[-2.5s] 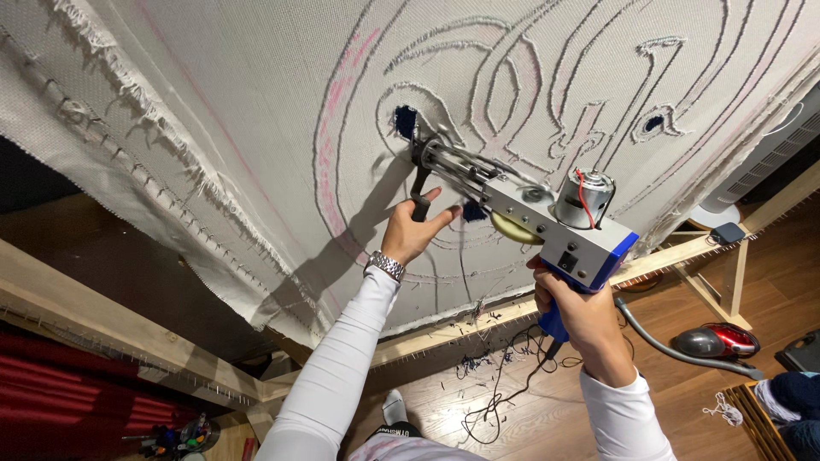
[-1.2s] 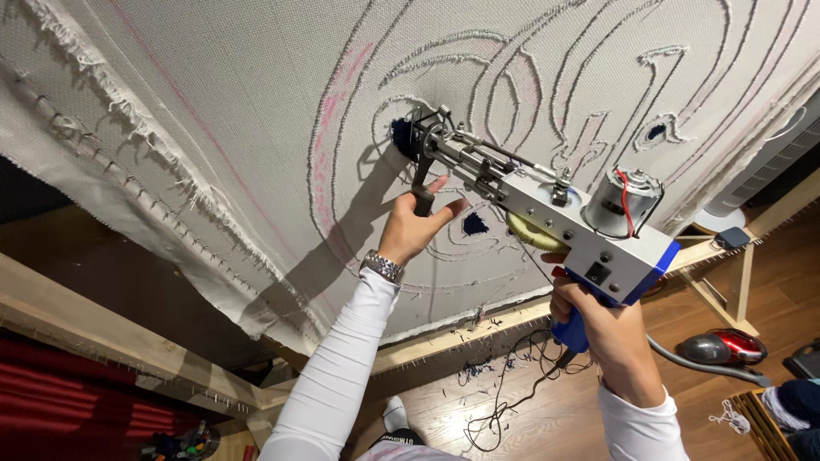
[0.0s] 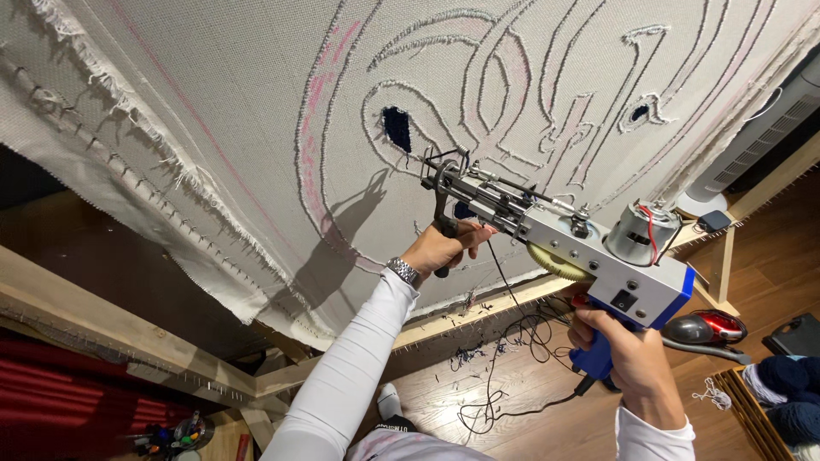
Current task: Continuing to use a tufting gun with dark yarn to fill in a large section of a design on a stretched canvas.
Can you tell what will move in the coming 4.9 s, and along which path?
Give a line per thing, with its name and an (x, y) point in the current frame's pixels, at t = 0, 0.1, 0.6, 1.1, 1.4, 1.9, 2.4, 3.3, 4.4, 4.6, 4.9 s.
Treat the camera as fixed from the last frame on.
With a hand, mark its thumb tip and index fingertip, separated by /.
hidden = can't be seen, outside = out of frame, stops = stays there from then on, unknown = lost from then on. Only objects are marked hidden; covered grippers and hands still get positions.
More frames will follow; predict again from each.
silver and blue tufting gun: (577, 250) (578, 251) (590, 258) (512, 220) (514, 221) (509, 224) (550, 231) (555, 245) (526, 220) (518, 212) (516, 203)
dark yarn strand: (497, 262) (495, 264) (504, 264) (631, 275) (798, 117) (452, 253) (442, 273) (453, 266) (439, 254) (430, 252) (428, 238)
left hand: (490, 232)/(493, 237) (484, 229)/(487, 234) (485, 230)/(485, 236) (428, 220)/(435, 229) (426, 223)/(417, 239) (417, 221)/(415, 240) (447, 229)/(445, 241) (465, 218)/(461, 210) (449, 207)/(445, 200) (442, 199)/(439, 194) (432, 194)/(428, 186)
right hand: (580, 311)/(588, 318) (581, 311)/(588, 313) (521, 327)/(507, 287) (659, 259)/(652, 273) (795, 57)/(755, 34) (569, 270)/(550, 238) (554, 279)/(556, 282) (555, 297)/(554, 292) (525, 274)/(523, 272) (514, 264)/(513, 258) (509, 252)/(506, 247)

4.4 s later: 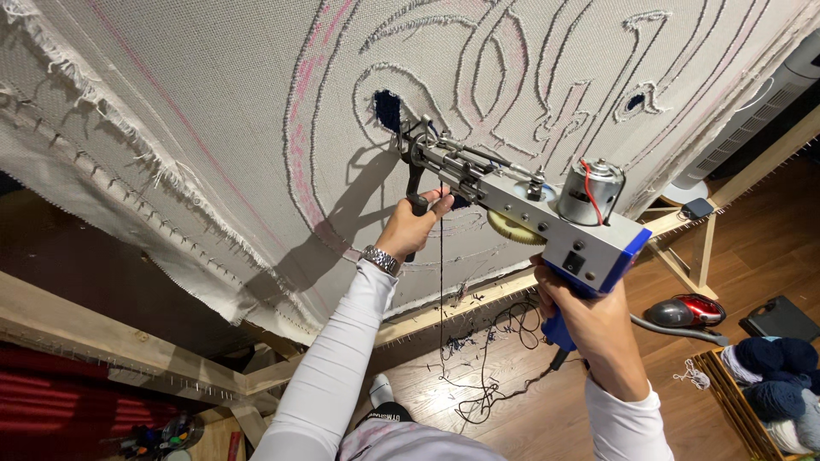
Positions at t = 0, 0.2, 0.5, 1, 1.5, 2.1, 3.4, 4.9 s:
silver and blue tufting gun: (536, 215) (527, 206) (523, 197) (526, 190) (525, 189) (530, 186) (569, 207) (585, 246)
dark yarn strand: (442, 250) (433, 247) (429, 232) (429, 236) (441, 230) (444, 221) (476, 237) (471, 266)
left hand: (453, 201)/(448, 193) (445, 193)/(441, 186) (434, 187)/(429, 178) (438, 175)/(431, 165) (430, 173)/(423, 162) (428, 170)/(421, 156) (466, 181)/(467, 181) (489, 234)/(491, 234)
right hand: (538, 271)/(535, 269) (526, 262)/(525, 256) (520, 249)/(517, 243) (523, 244)/(521, 242) (523, 242)/(519, 239) (523, 240)/(519, 233) (565, 263)/(563, 271) (585, 302)/(573, 298)

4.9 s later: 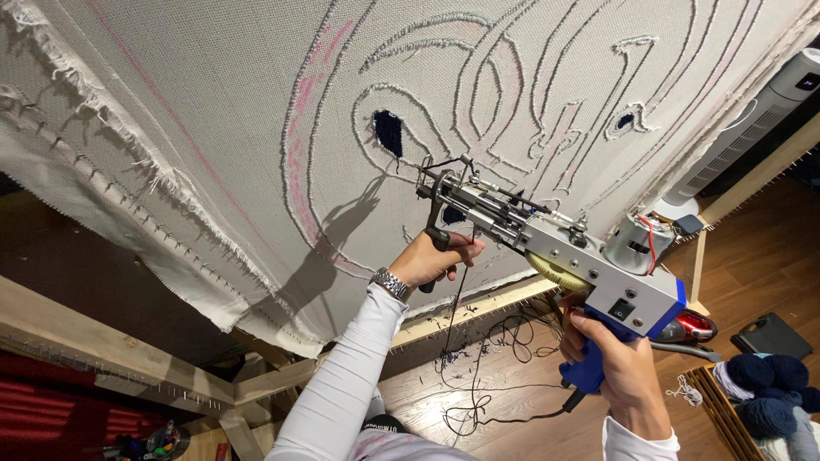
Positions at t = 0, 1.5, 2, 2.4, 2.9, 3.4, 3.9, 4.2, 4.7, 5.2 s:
silver and blue tufting gun: (574, 261) (525, 217) (529, 204) (533, 199) (554, 216) (599, 251) (569, 254) (561, 247) (546, 232) (525, 215)
dark yarn strand: (463, 279) (431, 257) (459, 239) (461, 242) (491, 243) (492, 276) (479, 282) (477, 274) (467, 265) (460, 248)
left hand: (481, 248)/(483, 248) (448, 203)/(433, 187) (447, 194)/(433, 171) (447, 184)/(436, 167) (463, 194)/(449, 170) (498, 222)/(503, 224) (483, 245)/(484, 245) (476, 243)/(480, 240) (467, 232)/(467, 222) (455, 203)/(439, 189)
right hand: (574, 317)/(562, 312) (522, 267)/(515, 263) (527, 259)/(523, 257) (533, 251)/(527, 248) (554, 270)/(544, 262) (596, 307)/(593, 304) (571, 308)/(573, 314) (562, 301)/(562, 298) (546, 285)/(546, 282) (527, 263)/(521, 259)

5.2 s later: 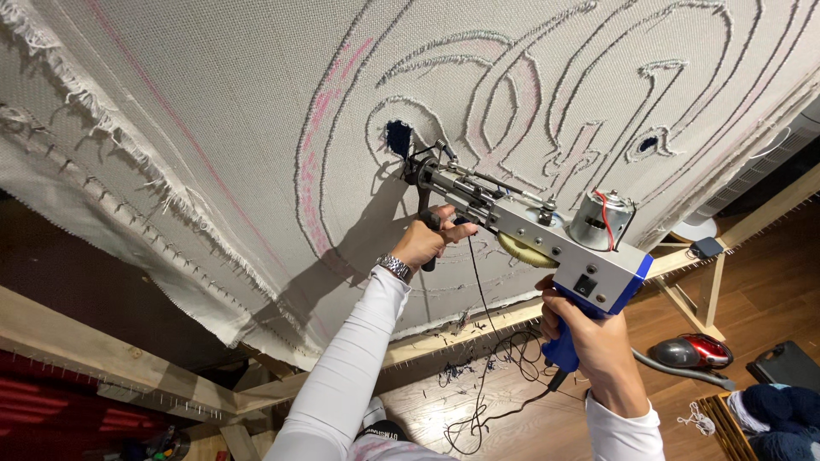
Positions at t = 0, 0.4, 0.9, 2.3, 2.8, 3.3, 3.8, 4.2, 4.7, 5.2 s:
silver and blue tufting gun: (546, 243) (552, 238) (563, 229) (623, 286) (616, 292) (606, 288) (594, 280) (586, 278) (603, 300) (600, 306)
dark yarn strand: (475, 271) (475, 258) (484, 263) (528, 302) (511, 310) (498, 316) (500, 307) (497, 304) (501, 307) (510, 317)
left hand: (473, 226)/(455, 209) (474, 220)/(451, 209) (475, 210)/(460, 195) (516, 266)/(526, 260) (521, 285)/(520, 285) (509, 291)/(503, 289) (508, 275)/(507, 259) (501, 263)/(492, 260) (478, 265)/(487, 253) (499, 271)/(488, 274)
right hand: (547, 296)/(541, 291) (554, 290)/(549, 286) (563, 283)/(554, 278) (624, 343)/(622, 344) (619, 351)/(607, 337) (610, 348)/(602, 340) (595, 342)/(597, 354) (586, 337)/(589, 344) (642, 392)/(603, 345) (531, 337)/(517, 313)

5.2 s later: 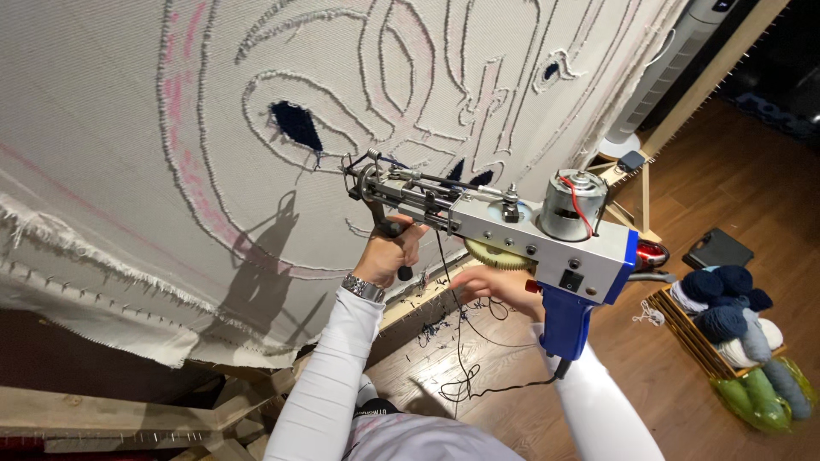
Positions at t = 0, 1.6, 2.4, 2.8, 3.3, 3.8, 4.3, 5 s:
silver and blue tufting gun: (523, 236) (477, 232) (485, 219) (508, 246) (490, 233) (479, 224) (455, 208) (460, 192)
dark yarn strand: (445, 266) (639, 126) (369, 294) (403, 273) (402, 264) (384, 262) (380, 245) (381, 230)
left hand: (426, 225)/(415, 230) (390, 236)/(371, 256) (387, 228)/(379, 239) (410, 232)/(407, 216) (403, 224)/(396, 210) (393, 217)/(386, 206) (376, 199)/(368, 187) (373, 189)/(359, 170)
right hand: (469, 281)/(454, 261) (595, 102)/(584, 91) (498, 273)/(492, 271) (511, 297)/(517, 296) (488, 286)/(497, 305) (478, 282)/(481, 292) (454, 263)/(450, 252) (458, 244)/(456, 236)

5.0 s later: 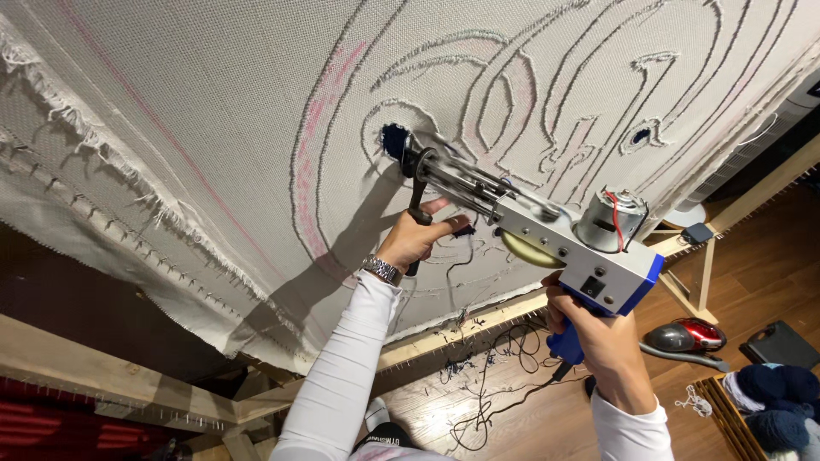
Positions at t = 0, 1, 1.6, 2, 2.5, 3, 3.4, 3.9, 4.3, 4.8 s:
silver and blue tufting gun: (551, 243) (595, 263) (600, 283) (586, 276) (581, 269) (556, 248) (546, 234) (556, 231) (562, 223) (577, 236)
dark yarn strand: (457, 264) (483, 276) (482, 301) (472, 304) (473, 300) (456, 279) (446, 269) (446, 273) (459, 265) (475, 269)
left hand: (461, 224)/(444, 202) (490, 230)/(494, 229) (494, 261)/(500, 265) (487, 266)/(490, 265) (488, 264)/(486, 264) (470, 238)/(468, 231) (463, 226)/(457, 213) (454, 225)/(455, 199) (462, 213)/(457, 193) (477, 215)/(471, 195)
right hand: (545, 295)/(543, 288) (594, 313)/(591, 306) (598, 340)/(596, 339) (587, 336)/(587, 337) (583, 330)/(586, 337) (554, 305)/(559, 303) (542, 290)/(539, 284) (557, 285)/(553, 281) (564, 280)/(559, 276) (576, 292)/(563, 279)

